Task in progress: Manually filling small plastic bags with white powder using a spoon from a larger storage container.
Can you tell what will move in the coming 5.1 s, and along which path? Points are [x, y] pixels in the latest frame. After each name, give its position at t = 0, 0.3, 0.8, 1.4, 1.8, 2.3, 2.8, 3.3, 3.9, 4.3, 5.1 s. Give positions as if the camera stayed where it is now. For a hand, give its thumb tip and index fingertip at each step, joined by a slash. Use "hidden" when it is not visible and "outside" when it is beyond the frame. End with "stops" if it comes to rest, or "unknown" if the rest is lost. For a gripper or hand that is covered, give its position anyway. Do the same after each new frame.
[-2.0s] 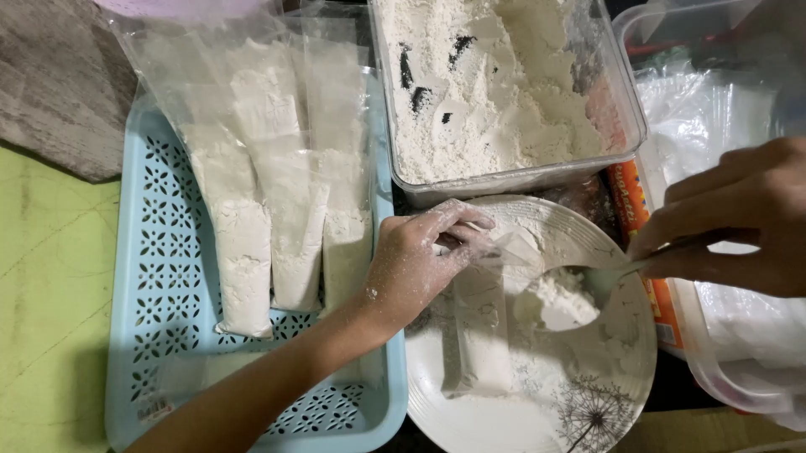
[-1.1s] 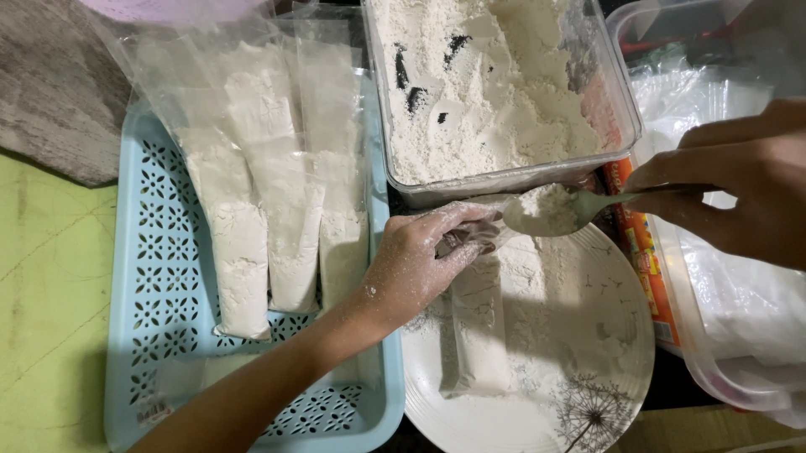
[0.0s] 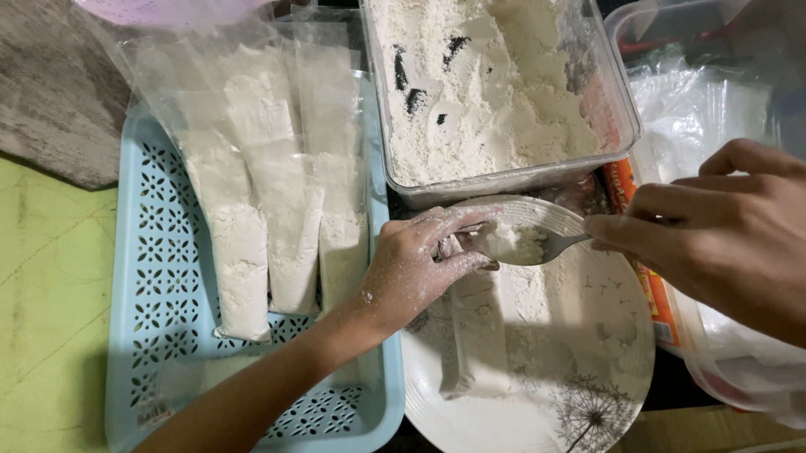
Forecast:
metal spoon: [574, 239] [573, 243] [563, 239] [558, 233] [559, 240] [566, 234] [572, 221] [603, 170] [545, 222] [548, 258] [548, 258]
small clear plastic bag of white powder: [479, 312] [479, 312] [479, 313] [480, 313] [480, 313] [480, 314] [479, 311] [477, 305] [475, 295] [478, 290] [509, 235]
left hand: [488, 251]/[493, 209] [486, 255]/[491, 207] [462, 256]/[493, 196] [491, 247]/[483, 183] [478, 258]/[492, 194] [468, 252]/[499, 223] [469, 238]/[476, 227] [463, 219]/[469, 201] [460, 217]/[463, 196] [470, 217]/[472, 207] [504, 292]/[500, 263]
right hand: [625, 234]/[594, 221] [633, 241]/[591, 226] [624, 212]/[584, 217] [593, 201]/[569, 193] [611, 191]/[570, 192] [606, 187]/[564, 191] [626, 194]/[582, 174] [662, 185]/[662, 141] [609, 219]/[576, 192] [512, 274]/[495, 202] [550, 239]/[548, 203]

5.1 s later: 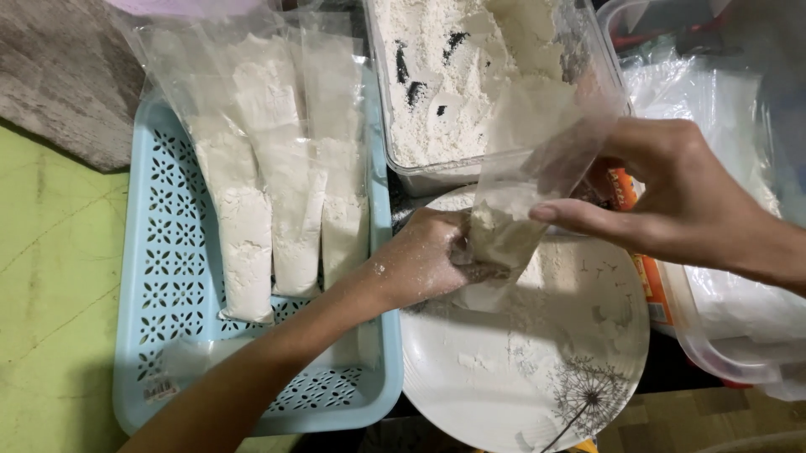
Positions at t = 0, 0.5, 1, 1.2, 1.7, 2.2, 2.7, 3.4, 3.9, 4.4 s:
metal spoon: [554, 232] [554, 232] [554, 232] [554, 232] [554, 232] [554, 232] [554, 232] [509, 229] [515, 229] [529, 220]
small clear plastic bag of white powder: [508, 220] [504, 226] [501, 212] [495, 210] [327, 157] [345, 204] stops
left hand: [503, 275]/[499, 248] [490, 248]/[500, 230] [500, 257]/[505, 217] [498, 245]/[491, 220] [342, 196]/[322, 169] [346, 248]/[304, 220] [332, 142]/[308, 111] [460, 264]/[495, 265] [502, 316]/[483, 280] [460, 285]/[504, 274]
right hand: [546, 220]/[544, 185] [535, 221]/[523, 216] [552, 180]/[537, 182] [554, 171]/[526, 162] [551, 166]/[524, 166] [543, 180]/[517, 178] [528, 206]/[516, 207] [536, 245]/[530, 245] [536, 253]/[548, 252] [694, 143]/[667, 141]

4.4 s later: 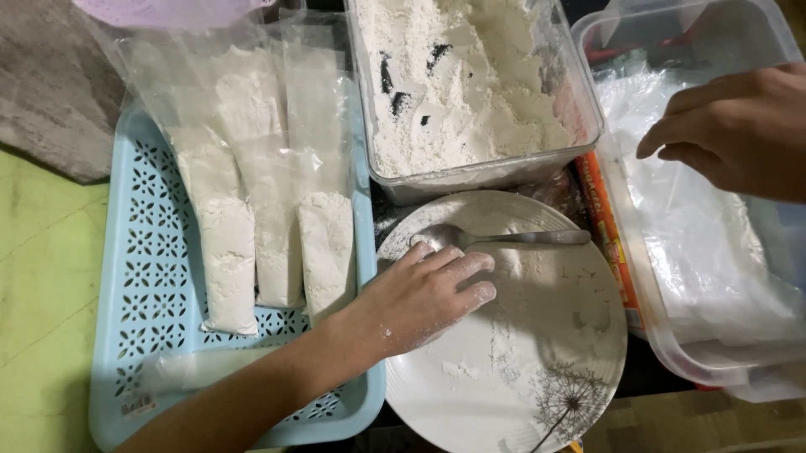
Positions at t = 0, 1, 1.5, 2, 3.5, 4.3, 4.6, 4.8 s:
small clear plastic bag: hidden [605, 252] [523, 238] [441, 270] [528, 277] [522, 280] [480, 248] [488, 276]
left hand: [441, 296]/[485, 285] [480, 294]/[478, 256] [471, 250]/[474, 237] [450, 237]/[467, 205] [463, 272]/[478, 213] [489, 306]/[488, 296] [491, 253]/[477, 201] [479, 229]/[462, 223]
right hand: [664, 156]/[639, 154] [562, 190]/[567, 173] [517, 204]/[507, 205] [513, 273]/[475, 207] [524, 233]/[492, 233] [508, 241]/[496, 239] [510, 225]/[509, 247] [493, 262]/[496, 261]

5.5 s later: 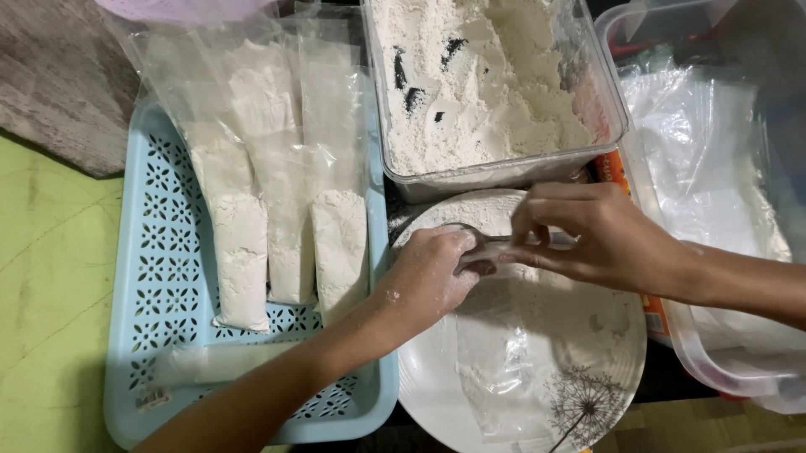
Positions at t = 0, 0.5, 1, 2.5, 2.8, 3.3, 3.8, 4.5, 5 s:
metal spoon: [501, 238] [501, 238] hidden [524, 233] [516, 237] [532, 129] [497, 109] [519, 138] [531, 126]
small clear plastic bag: [494, 330] [493, 325] [497, 322] [494, 321] [492, 329] [498, 344] [485, 324] [485, 313] [486, 303]
left hand: [479, 271]/[477, 267] [501, 262]/[485, 248] [509, 276]/[494, 242] [470, 257]/[482, 257] [486, 269]/[487, 265] [502, 294]/[488, 281] [479, 271]/[480, 263] [473, 261]/[476, 246] [469, 258]/[478, 236]
right hand: [512, 255]/[516, 252] [519, 238]/[522, 236] [515, 260]/[507, 237] [544, 216]/[540, 212] [533, 231]/[538, 222] [587, 133]/[577, 118] [525, 92]/[521, 102] [560, 130]/[553, 125] [574, 119]/[570, 108]

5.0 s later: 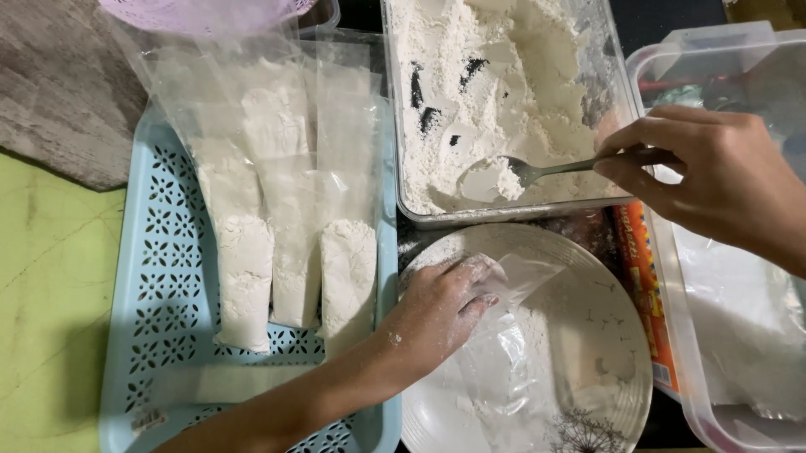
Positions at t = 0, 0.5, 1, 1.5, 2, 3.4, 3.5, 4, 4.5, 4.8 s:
metal spoon: [560, 169] [601, 200] [599, 233] [556, 260] [597, 131] [563, 169] [570, 159] [604, 221] [565, 255] [551, 274]
left hand: [485, 299]/[497, 278] [482, 291]/[479, 285] [491, 288]/[490, 281] [504, 287]/[501, 266] [500, 290]/[505, 268] [485, 289]/[499, 264] [486, 290]/[499, 267] [473, 288]/[452, 293] [504, 289]/[487, 268] [505, 291]/[501, 266]
right hand: [607, 168]/[604, 155] [655, 208]/[650, 173] [634, 241]/[643, 210] [638, 277]/[603, 250] [654, 128]/[656, 122] [608, 157]/[598, 146] [618, 150]/[608, 137] [663, 228]/[655, 189] [606, 263]/[610, 242] [636, 307]/[579, 271]

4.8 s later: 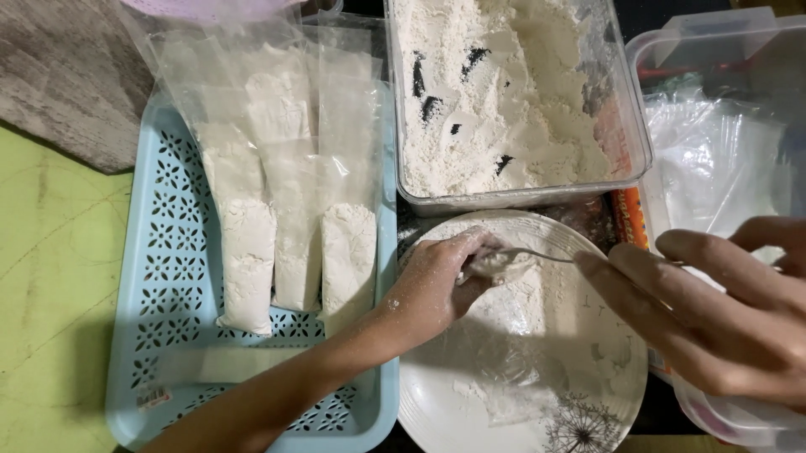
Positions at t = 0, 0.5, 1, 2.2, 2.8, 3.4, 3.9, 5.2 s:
metal spoon: [557, 259] [584, 129] [536, 165] [601, 180] [584, 222] [575, 234] [561, 136] [592, 153]
left hand: [510, 278]/[506, 255] [507, 278]/[510, 245] [490, 279]/[513, 247] [493, 278]/[486, 269] [507, 282]/[476, 268] [513, 279]/[490, 262] [507, 284]/[508, 249] [498, 281]/[505, 248]
right hand: [641, 292]/[584, 255] [627, 133]/[620, 115] [613, 159]/[558, 148] [650, 182]/[639, 152] [621, 228]/[623, 201] [682, 246]/[629, 231] [634, 139]/[582, 123] [637, 154]/[636, 124]

